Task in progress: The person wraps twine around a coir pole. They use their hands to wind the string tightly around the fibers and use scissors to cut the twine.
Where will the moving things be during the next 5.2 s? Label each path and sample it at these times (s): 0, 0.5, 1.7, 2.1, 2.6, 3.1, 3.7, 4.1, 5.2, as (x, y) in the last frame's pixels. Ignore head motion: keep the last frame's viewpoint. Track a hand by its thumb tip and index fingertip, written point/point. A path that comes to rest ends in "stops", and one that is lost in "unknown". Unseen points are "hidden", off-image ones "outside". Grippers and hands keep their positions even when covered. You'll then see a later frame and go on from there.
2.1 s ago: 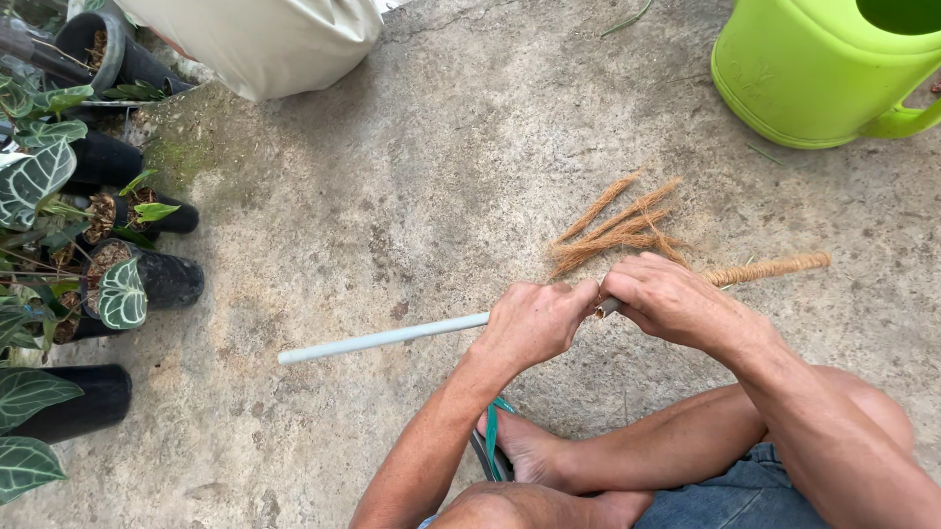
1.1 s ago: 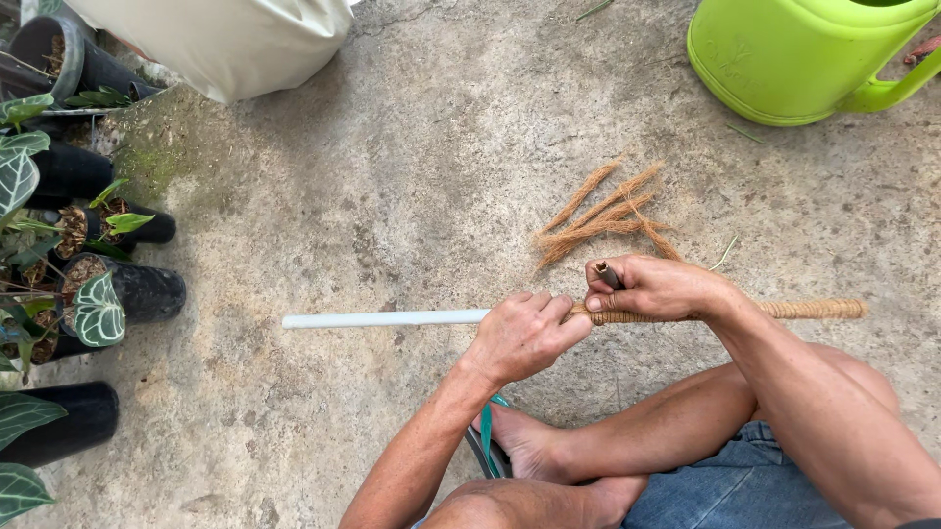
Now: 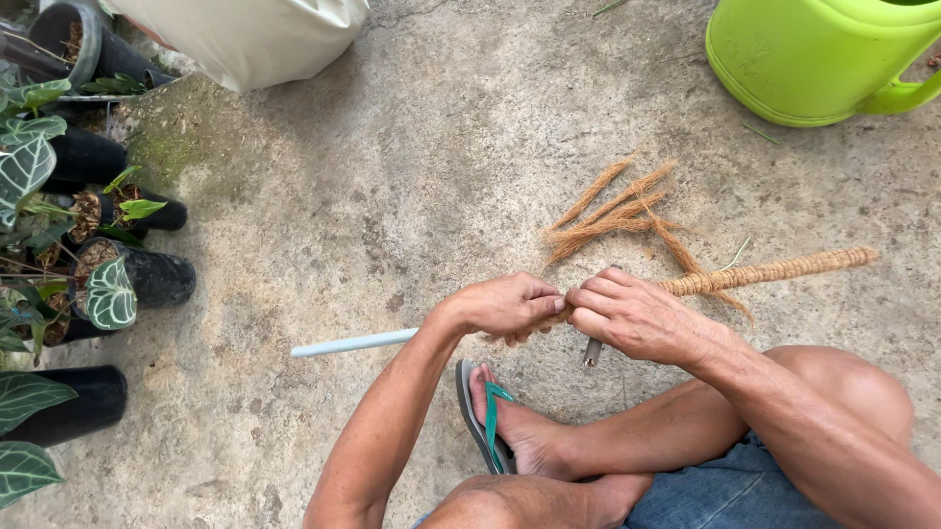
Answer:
coir-wrapped pipe pole: (581, 303) (582, 258) (617, 237) (628, 236) (630, 234) (629, 230) (629, 232) (637, 231) (612, 203)
small dark twine spool tube: (594, 350) (592, 313) (661, 265) (667, 263) (666, 266) (660, 265) (657, 273) (659, 268) (651, 254)
left hand: (559, 306)/(544, 326) (572, 272)/(566, 268) (602, 279)/(582, 246) (575, 239)/(599, 240) (583, 255)/(618, 247) (578, 254)/(603, 274) (581, 257)/(610, 279) (588, 271)/(612, 288) (581, 253)/(596, 258)
right hand: (592, 335)/(585, 320) (598, 291)/(602, 291) (618, 251)/(608, 255) (619, 259)/(602, 244) (614, 265)/(598, 249) (611, 265)/(596, 247) (603, 290)/(599, 239) (604, 287)/(601, 242) (615, 265)/(639, 279)

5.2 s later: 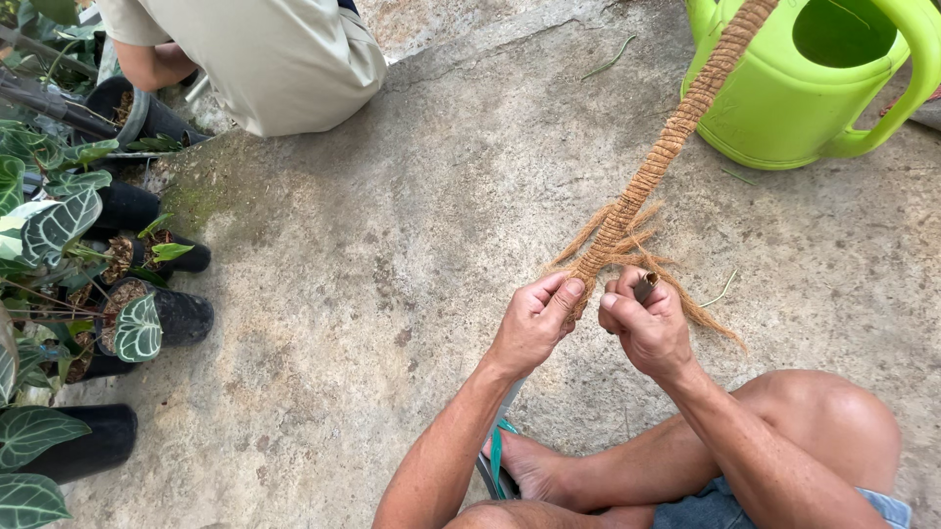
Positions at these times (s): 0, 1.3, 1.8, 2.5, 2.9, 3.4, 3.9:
coir-wrapped pipe pole: (606, 241) (619, 264) (626, 267) (615, 256) (595, 248) (557, 231) (560, 240)
small dark twine spool tube: (644, 288) (656, 280) (659, 284) (646, 276) (651, 287) (648, 288) (619, 302)
left hand: (579, 285)/(593, 291) (593, 311)/(570, 258) (599, 294)/(597, 272) (586, 292)/(592, 279) (568, 285)/(573, 257) (537, 267)/(538, 243) (545, 270)/(542, 256)
right hand: (611, 299)/(634, 312) (617, 279)/(608, 275) (619, 285)/(607, 269) (628, 279)/(617, 260) (627, 281)/(637, 305) (609, 293)/(637, 313) (584, 300)/(578, 289)

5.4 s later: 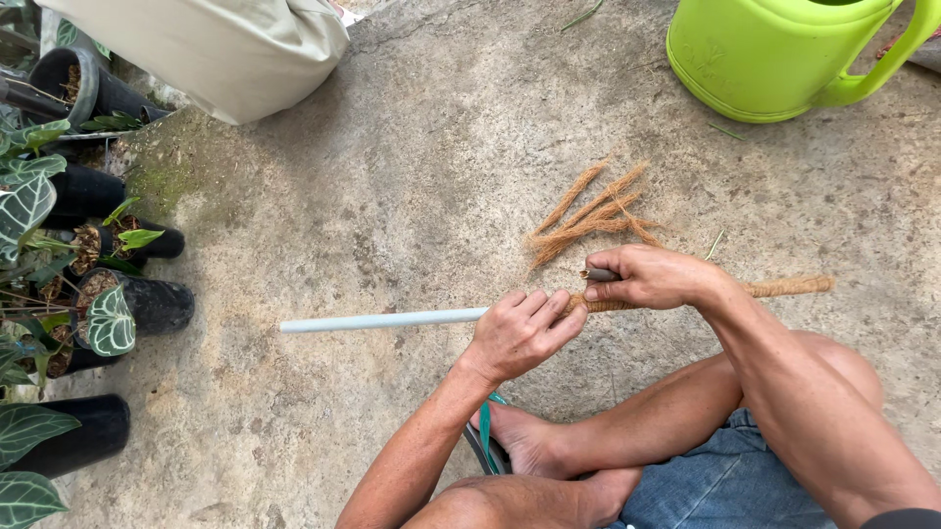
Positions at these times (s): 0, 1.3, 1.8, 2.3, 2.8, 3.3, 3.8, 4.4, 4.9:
coir-wrapped pipe pole: (579, 303) (542, 283) (537, 276) (537, 281) (551, 298) (557, 318) (554, 295) (559, 287) (566, 290)
small dark twine spool tube: (600, 275) (561, 298) (576, 329) (577, 356) (611, 312) (605, 282) (603, 281) (590, 303) (585, 319)
left hand: (562, 323)/(575, 311) (544, 279)/(544, 271) (541, 278)/(533, 266) (549, 285)/(540, 276) (566, 311)/(554, 293) (565, 337)/(556, 314) (557, 315)/(542, 275) (526, 289)/(537, 279) (541, 288)/(543, 268)
right hand: (585, 300)/(609, 291) (564, 302)/(574, 288) (557, 324)/(577, 323) (573, 337)/(582, 336) (573, 304)/(608, 302) (569, 308)/(608, 300) (561, 292)/(600, 292) (570, 295)/(584, 295) (578, 305)/(578, 296)

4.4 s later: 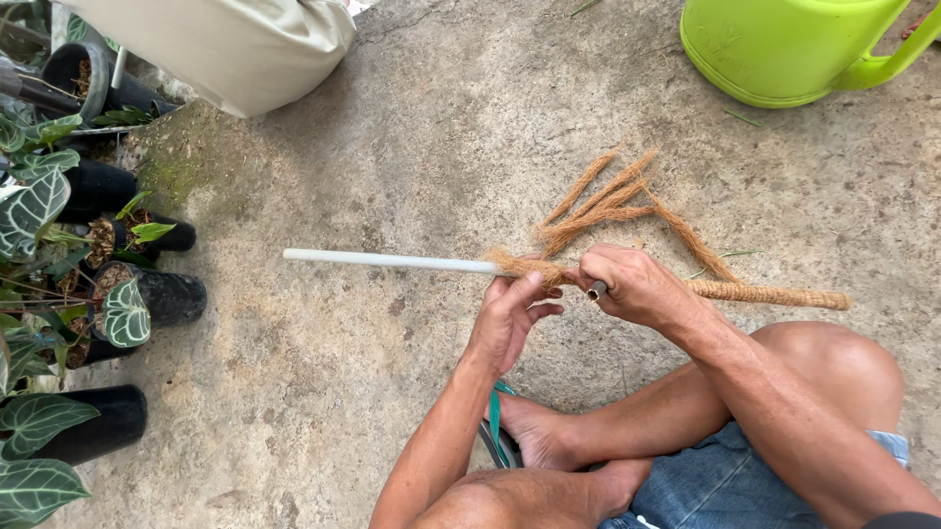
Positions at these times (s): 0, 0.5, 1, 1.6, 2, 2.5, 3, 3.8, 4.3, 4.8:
coir-wrapped pipe pole: (566, 273) (573, 277) (577, 282) (576, 293) (573, 304) (577, 250) (594, 266) (626, 289) stops
small dark twine spool tube: (597, 289) (592, 306) (596, 311) (597, 321) (599, 310) (607, 311) (620, 340) (620, 239) (598, 247) (602, 242)
left hand: (532, 276)/(543, 266) (547, 274)/(549, 254) (564, 289)/(560, 267) (566, 307)/(555, 294) (569, 317)/(553, 304) (572, 269)/(553, 273) (574, 281)/(575, 269) (587, 309)/(605, 282) (597, 312)/(602, 300) (597, 317)/(607, 303)
right hand: (577, 281)/(591, 281) (585, 292)/(585, 283) (594, 301)/(596, 293) (598, 308)/(598, 301) (595, 309)/(607, 297) (596, 318)/(603, 308) (623, 318)/(625, 313) (605, 281)/(643, 251) (603, 288)/(621, 262) (611, 281)/(578, 263)

